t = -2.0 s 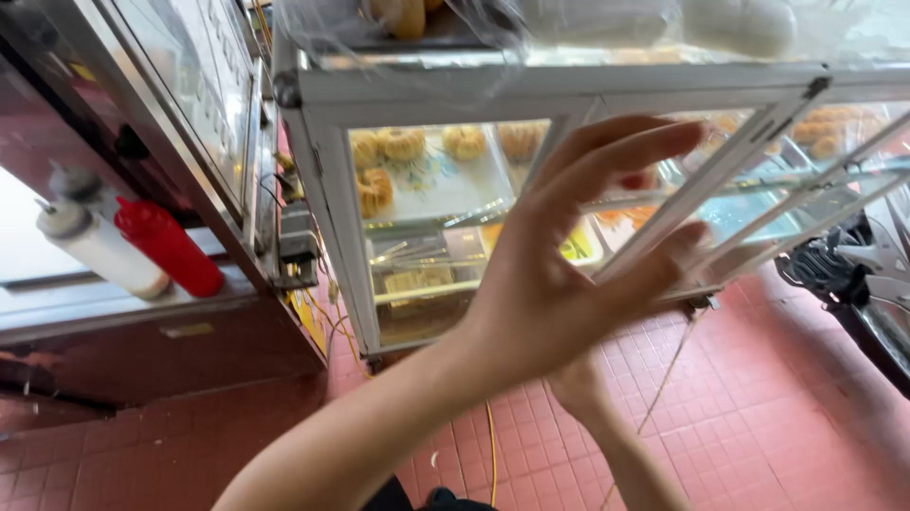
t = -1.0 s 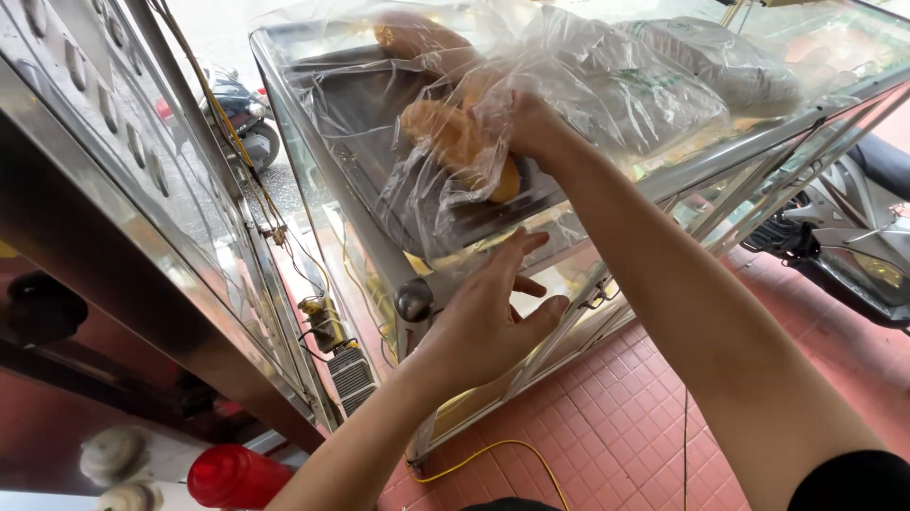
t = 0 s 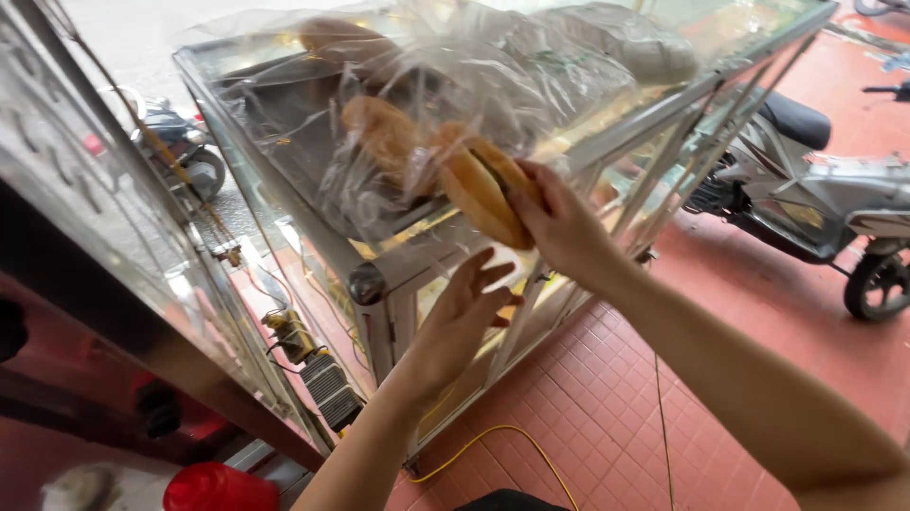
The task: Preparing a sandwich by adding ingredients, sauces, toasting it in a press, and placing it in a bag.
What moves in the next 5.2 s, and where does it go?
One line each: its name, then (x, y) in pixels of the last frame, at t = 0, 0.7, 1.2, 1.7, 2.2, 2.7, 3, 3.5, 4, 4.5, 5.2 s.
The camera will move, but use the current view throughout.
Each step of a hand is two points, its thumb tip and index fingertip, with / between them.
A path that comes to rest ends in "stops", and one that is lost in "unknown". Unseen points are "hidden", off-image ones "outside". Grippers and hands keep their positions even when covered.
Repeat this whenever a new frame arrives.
baguette sandwich roll: (486, 185) (560, 418) (546, 489) outside outside outside outside outside outside outside outside
left hand: (508, 298)/(505, 256) (564, 429)/(534, 387) (512, 488)/(509, 459) outside outside outside outside outside outside outside outside
right hand: (516, 189)/(512, 174) (574, 429)/(586, 364) (583, 457)/(559, 436) outside outside (336, 458)/(295, 493) (332, 436)/(296, 474) (354, 435)/(328, 458) (322, 420)/(290, 447) outside/(229, 481) outside

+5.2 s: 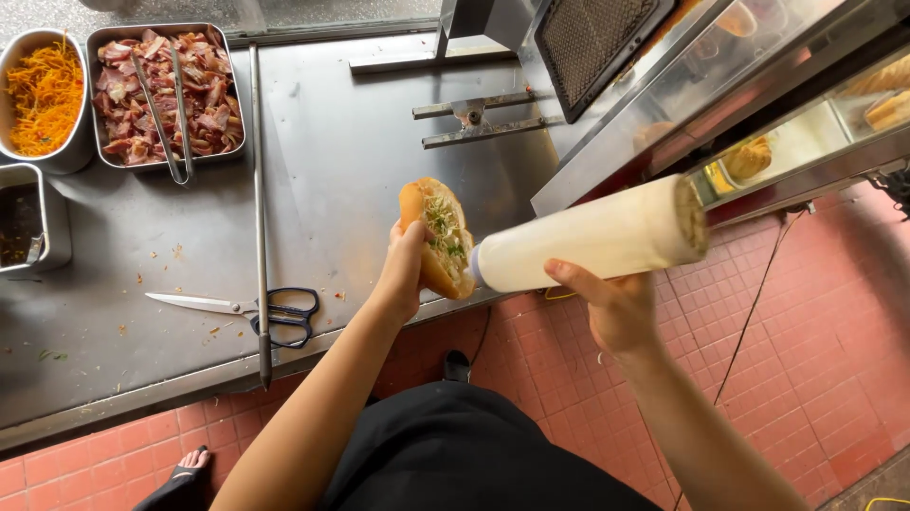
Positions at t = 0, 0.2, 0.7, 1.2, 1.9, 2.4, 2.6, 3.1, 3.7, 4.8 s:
baguette sandwich roll: (437, 238) (435, 238) (446, 241) (452, 248) (346, 255) (404, 287) (453, 270) (496, 249) (492, 247) (368, 294)
white squeeze bottle: (590, 237) (641, 218) (588, 175) (593, 197) (571, 239) (522, 248) stops
red squeeze bottle: (662, 237) (662, 237) (662, 237) (662, 237) (662, 237) (636, 214) (684, 248) (697, 248) (687, 224) (587, 244)
left hand: (426, 234)/(417, 214) (426, 232)/(414, 212) (436, 235)/(422, 210) (442, 242)/(431, 215) (328, 241)/(341, 232) (387, 291)/(390, 262) (439, 269)/(434, 236) (474, 248)/(472, 205) (479, 252)/(465, 203) (345, 294)/(363, 280)
right hand: (583, 255)/(608, 215) (580, 241)/(599, 207) (548, 201)/(590, 158) (556, 221)/(588, 189) (580, 228)/(546, 236) (613, 202)/(579, 211) (670, 225)/(632, 219) (622, 259)/(651, 233) (609, 243)/(642, 211) (573, 249)/(559, 245)

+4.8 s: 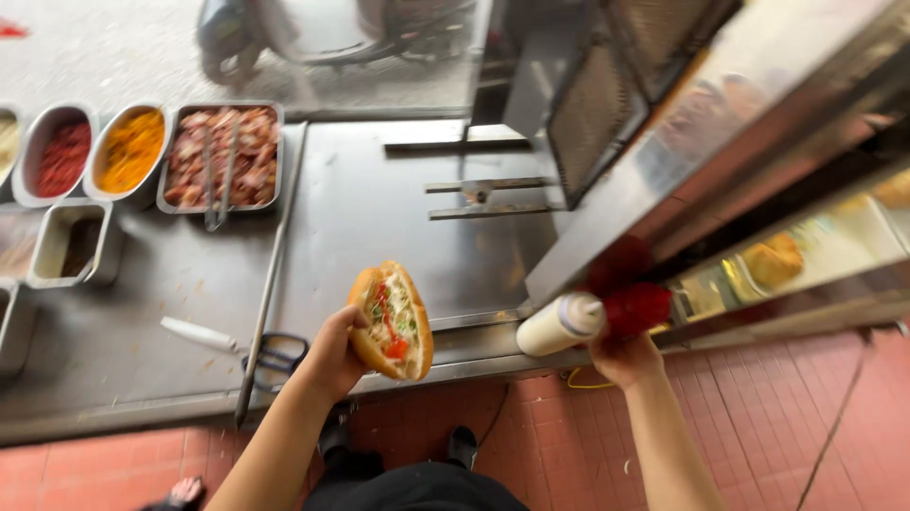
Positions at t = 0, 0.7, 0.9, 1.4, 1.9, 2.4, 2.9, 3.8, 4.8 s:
baguette sandwich roll: (390, 321) (101, 276) (46, 270) outside outside outside outside (18, 192) outside
left hand: (366, 317)/(390, 307) (66, 286)/(92, 259) outside/(27, 256) outside outside outside outside outside/(4, 188) outside
right hand: (625, 312)/(609, 305) (294, 302)/(292, 304) (205, 293)/(207, 294) (12, 215)/(13, 207) outside outside outside (21, 226)/outside (4, 230)/outside

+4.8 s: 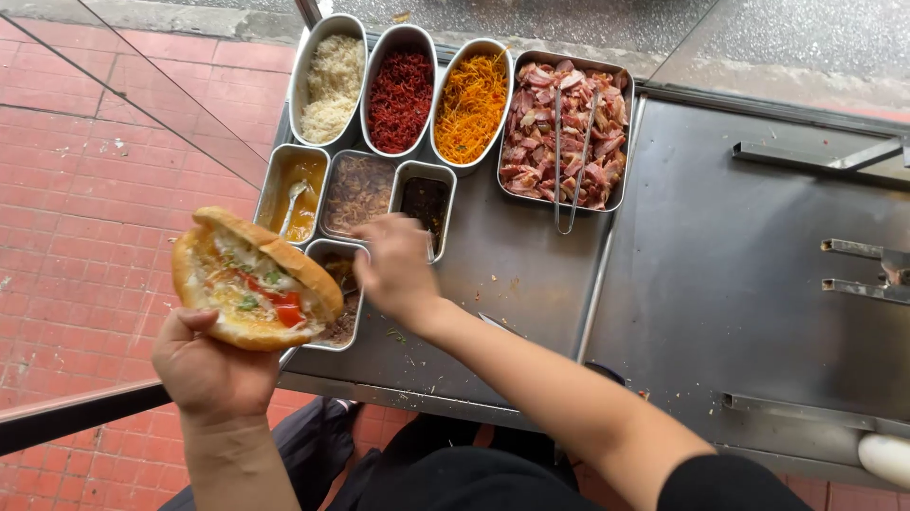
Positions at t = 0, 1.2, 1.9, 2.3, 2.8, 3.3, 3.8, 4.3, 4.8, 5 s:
baguette sandwich roll: (256, 281) (397, 234) (380, 251) (380, 257) (452, 246) (481, 250) (498, 247) (542, 207) (569, 160) (583, 160)
short metal soup spoon: (428, 244) (457, 258) (445, 214) (447, 237) stops
metal tongs: (573, 159) (573, 159) (573, 159) (598, 148) (626, 144) (613, 145) (622, 146) (649, 146) (663, 164) (635, 186)
left hand: (214, 307)/(224, 251) (371, 245)/(383, 215) (350, 263)/(361, 224) (346, 276)/(359, 235) (416, 260)/(433, 226) (449, 257)/(464, 223) (466, 254)/(481, 225) (515, 207)/(534, 184) (556, 163)/(552, 127) (565, 174)/(579, 148)
right hand: (364, 261)/(356, 228) (495, 307)/(504, 320) (475, 250)/(477, 262) (519, 206)/(539, 220) (618, 200)/(639, 169) (610, 177)/(625, 153) (619, 183)/(638, 156) (646, 184)/(657, 162) (659, 216)/(662, 187) (630, 236)/(645, 199)

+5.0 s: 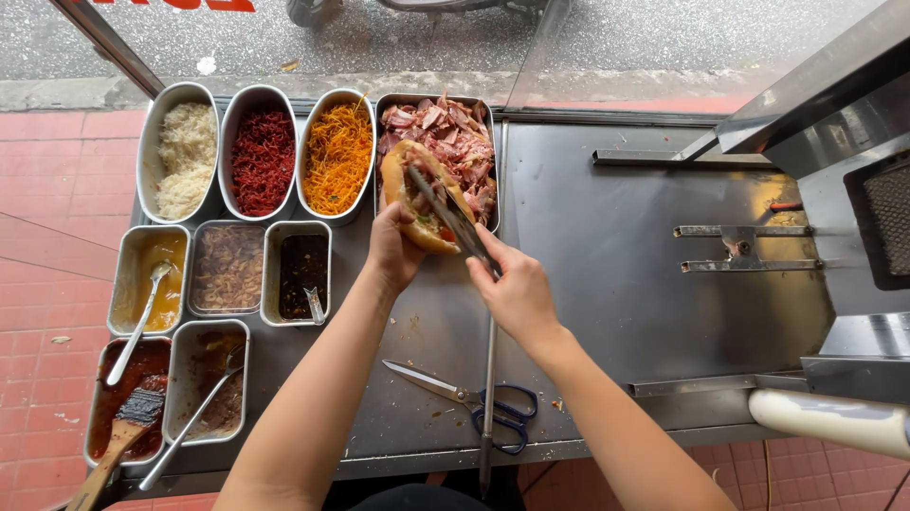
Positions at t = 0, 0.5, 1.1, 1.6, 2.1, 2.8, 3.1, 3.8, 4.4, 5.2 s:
baguette sandwich roll: (425, 197) (428, 202) (393, 215) (403, 215) (400, 207) (390, 206) (402, 210) (395, 213) (403, 219) (409, 216)
metal tongs: (454, 220) (446, 217) (498, 162) (480, 178) (434, 247) (440, 234) (430, 244) (466, 181) (472, 195) (445, 256)
left hand: (409, 214)/(421, 186) (409, 224)/(408, 180) (368, 221)/(391, 198) (379, 222)/(401, 199) (375, 217)/(396, 192) (337, 200)/(378, 178) (350, 198)/(390, 179) (343, 195)/(385, 183) (389, 214)/(397, 202) (375, 220)/(407, 200)
right hand: (473, 262)/(480, 225) (466, 267)/(466, 232) (511, 198)/(527, 171) (495, 213)/(503, 187) (461, 284)/(467, 250) (468, 291)/(472, 249) (459, 289)/(453, 252) (482, 218)/(491, 188) (489, 231)/(497, 206) (464, 306)/(477, 265)

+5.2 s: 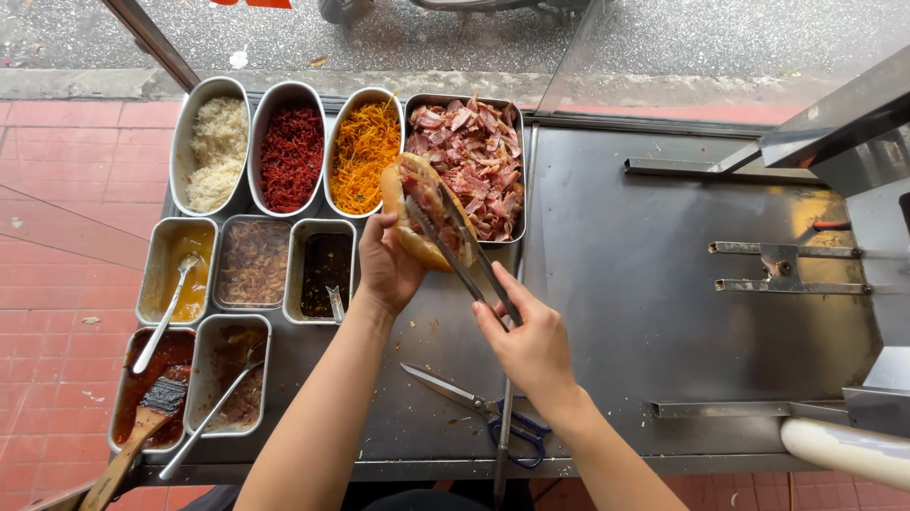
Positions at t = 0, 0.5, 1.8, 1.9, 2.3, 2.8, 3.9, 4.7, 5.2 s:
baguette sandwich roll: (427, 210) (432, 217) (398, 237) (406, 241) (396, 229) (403, 219) (412, 235) outside outside
metal tongs: (462, 255) (454, 249) (518, 204) (520, 203) (480, 280) (457, 275) (502, 243) (314, 488) outside
left hand: (392, 213)/(426, 194) (380, 207)/(423, 190) (339, 219)/(396, 203) (365, 219)/(404, 207) (363, 216)/(388, 195) (331, 218)/(380, 183) (346, 225)/(405, 199) outside outside
right hand: (477, 306)/(493, 265) (475, 300)/(476, 263) (526, 243)/(534, 216) (528, 242)/(536, 214) (504, 323)/(508, 283) (487, 328)/(486, 283) (505, 320)/(520, 264) outside outside

